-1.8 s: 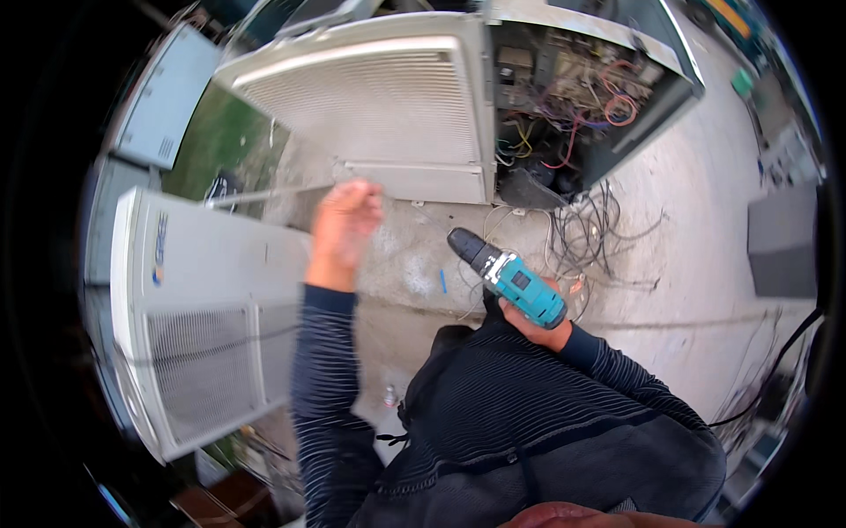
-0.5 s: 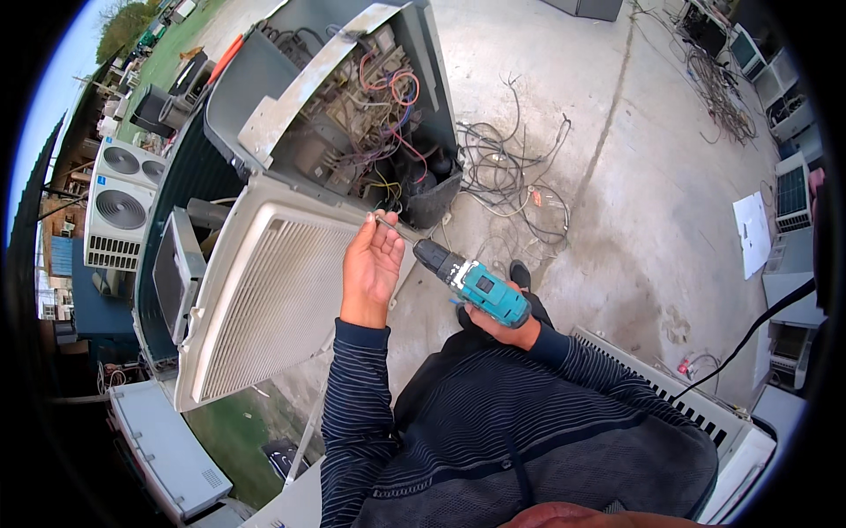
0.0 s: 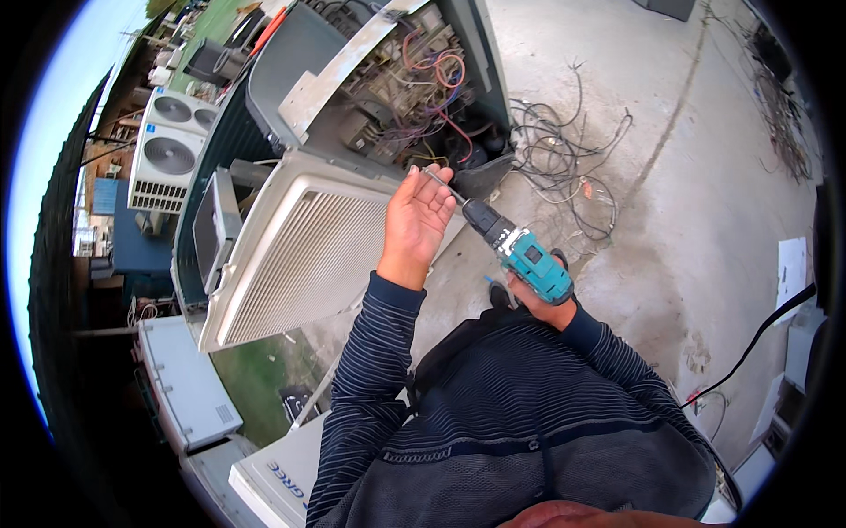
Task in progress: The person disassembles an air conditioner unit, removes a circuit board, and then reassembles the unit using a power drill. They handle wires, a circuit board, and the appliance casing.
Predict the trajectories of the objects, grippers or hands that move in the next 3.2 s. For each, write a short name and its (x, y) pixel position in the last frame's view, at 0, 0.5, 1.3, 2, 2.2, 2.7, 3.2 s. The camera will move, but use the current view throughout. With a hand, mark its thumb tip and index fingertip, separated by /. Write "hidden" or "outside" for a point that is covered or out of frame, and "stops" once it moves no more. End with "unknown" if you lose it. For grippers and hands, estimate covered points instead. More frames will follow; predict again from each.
teal cordless drill: (527, 259) (567, 228) (593, 184) (578, 186) (575, 188) (566, 196) (575, 202)
white metal air conditioner side panel: (486, 66) (486, 66) (485, 35) (499, 46) (505, 53) (494, 58) (460, 57)
small metal screw: (423, 169) (486, 116) (525, 84) (528, 80) (533, 83) (532, 91) (537, 100)
left hand: (412, 171)/(431, 170) outside (457, 5)/outside (453, 11)/(458, 7) (454, 34)/(480, 32) (459, 60)/(483, 64) (475, 88)/(478, 76)
right hand: (512, 279)/(510, 274) (548, 247)/(550, 241) (584, 206)/(584, 196) (565, 201)/(566, 193) (561, 204)/(563, 196) (550, 210)/(553, 201) (556, 211)/(558, 204)

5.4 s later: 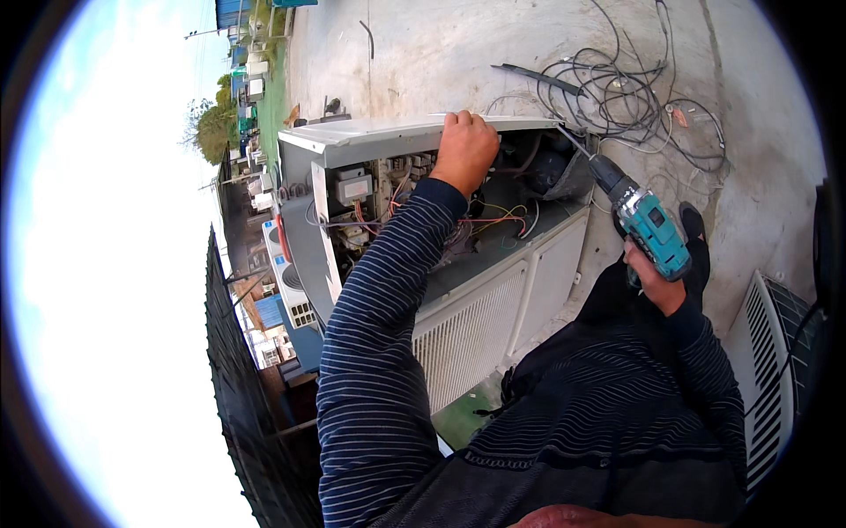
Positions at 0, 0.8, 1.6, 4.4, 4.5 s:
teal cordless drill: (646, 227) (631, 224) (651, 216) (712, 240) (707, 242)
white metal air conditioner side panel: (416, 131) (420, 133) (439, 122) (517, 142) (517, 142)
small metal screw: (556, 124) (521, 132) (540, 128) hidden hidden
left hand: (479, 143)/(479, 139) (488, 144)/(485, 144) (540, 164)/(536, 153) unknown
right hand: (630, 251)/(627, 241) (614, 252)/(611, 241) (636, 247)/(631, 240) (688, 262)/(684, 246) (686, 264)/(682, 250)

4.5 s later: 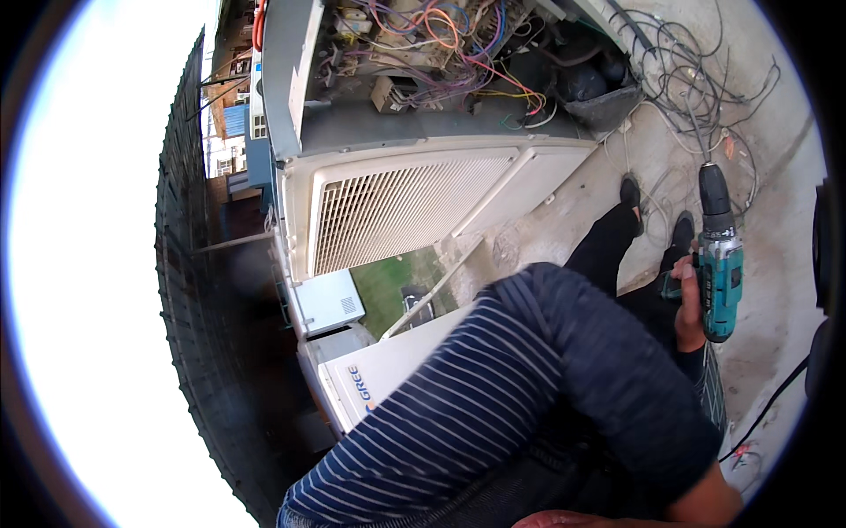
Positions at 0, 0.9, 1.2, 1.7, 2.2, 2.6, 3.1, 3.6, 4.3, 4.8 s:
teal cordless drill: (718, 268) (638, 265) (528, 244) (482, 219) (481, 210) (482, 207) (477, 213) (483, 198) (568, 225) (636, 237)
small metal screw: hidden (503, 98) (419, 151) (388, 144) (390, 140) (388, 139) hidden hidden hidden hidden
left hand: outside (296, 158)/(241, 154) (332, 140)/(270, 125) (332, 135)/(275, 121) (332, 136)/(275, 120) (320, 129)/(278, 120) stops
right hand: (688, 268)/(691, 253) (611, 279)/(613, 264) (522, 276)/(522, 257) (475, 251)/(479, 230) (474, 244)/(480, 225) (474, 243)/(481, 228) (478, 242)/(480, 224) (493, 223)/(487, 196) (575, 261)/(570, 233) (643, 274)/(645, 248)

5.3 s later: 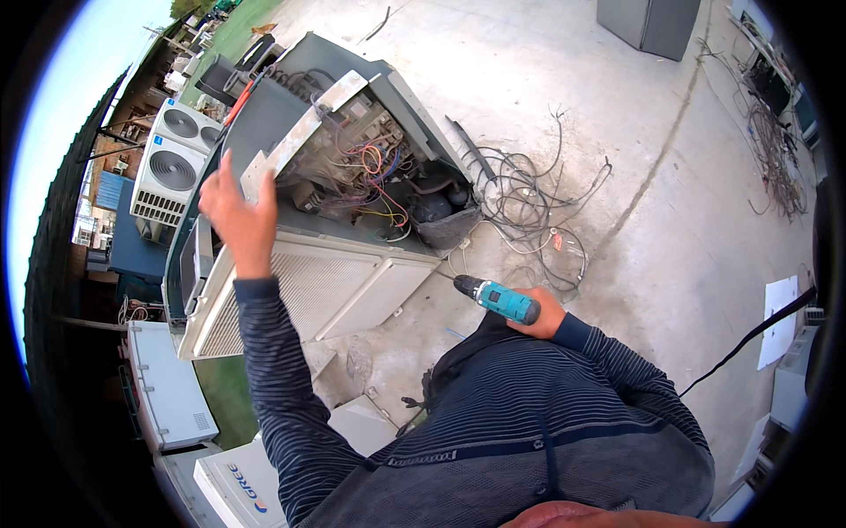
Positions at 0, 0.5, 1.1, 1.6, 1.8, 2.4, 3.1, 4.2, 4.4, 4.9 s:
teal cordless drill: (500, 298) (508, 292) (495, 279) (548, 160) (511, 112) (419, 58) (413, 71) (494, 98) (508, 107) (509, 110)
white metal air conditioner side panel: (418, 119) (418, 119) (418, 119) (418, 119) (418, 119) (385, 90) (384, 87) (377, 99) stops
left hand: (264, 173)/(227, 152) (361, 99)/(338, 74) (357, 99)/(339, 74) (445, 166)/(430, 166) (455, 143)/(415, 156) (438, 131)/(415, 143) (438, 132)/(427, 143) (436, 142)/(428, 154) stops
right hand: (509, 324)/(506, 305) (511, 318)/(514, 301) (505, 302)/(507, 286) (538, 185)/(538, 181) (500, 139)/(499, 135) (409, 80)/(408, 81) (403, 92)/(406, 87) (493, 115)/(487, 113) (507, 124)/(501, 122) (511, 126)/(504, 125)

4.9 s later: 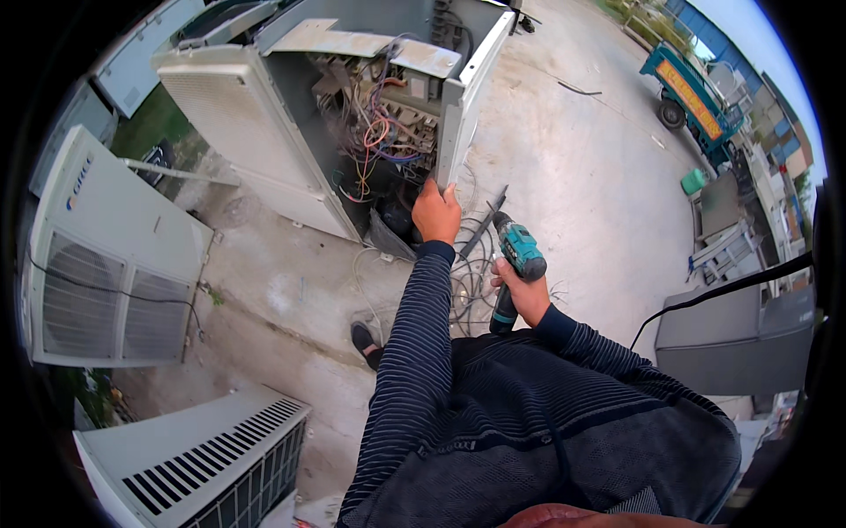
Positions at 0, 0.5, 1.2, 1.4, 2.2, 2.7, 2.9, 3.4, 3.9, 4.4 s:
teal cordless drill: (518, 252) (507, 255) (516, 233) (516, 149) (506, 68) (534, 147) (549, 217) (561, 259) (532, 262) (538, 264)
left hand: (452, 186)/(438, 182) (454, 184)/(442, 189) (455, 186)/(445, 173) (428, 183)/(431, 173) (454, 192)/(441, 179) (456, 185)/(432, 187) (455, 184)/(432, 188) stops
right hand: (500, 262)/(500, 253) (490, 267)/(492, 256) (497, 242)/(499, 238) (489, 153)/(495, 155) (475, 55)/(475, 76) (507, 152)/(506, 160) (527, 227)/(531, 236) (542, 261)/(543, 268) (512, 279)/(517, 278) (517, 277)/(519, 279)

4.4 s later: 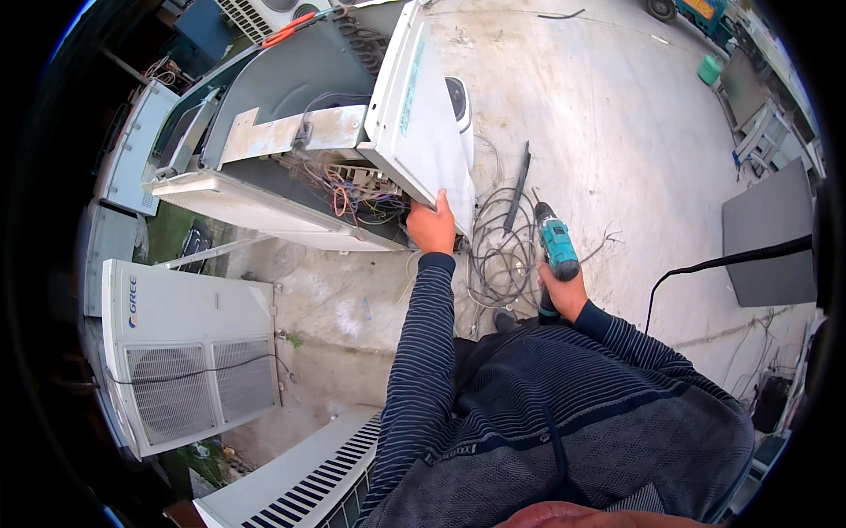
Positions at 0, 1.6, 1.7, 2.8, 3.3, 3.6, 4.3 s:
teal cordless drill: (556, 246) (561, 273) (561, 274) (387, 47) (392, 55) (387, 54) (491, 124)
white metal air conditioner side panel: (426, 125) (417, 134) (418, 133) (425, 156) (427, 157) (424, 154) (418, 123)
right hand: (538, 266)/(541, 266) (542, 295)/(546, 290) (541, 296)/(546, 290) (372, 99)/(419, 66) (375, 94)/(420, 65) (370, 90)/(419, 63) (454, 148)/(474, 128)

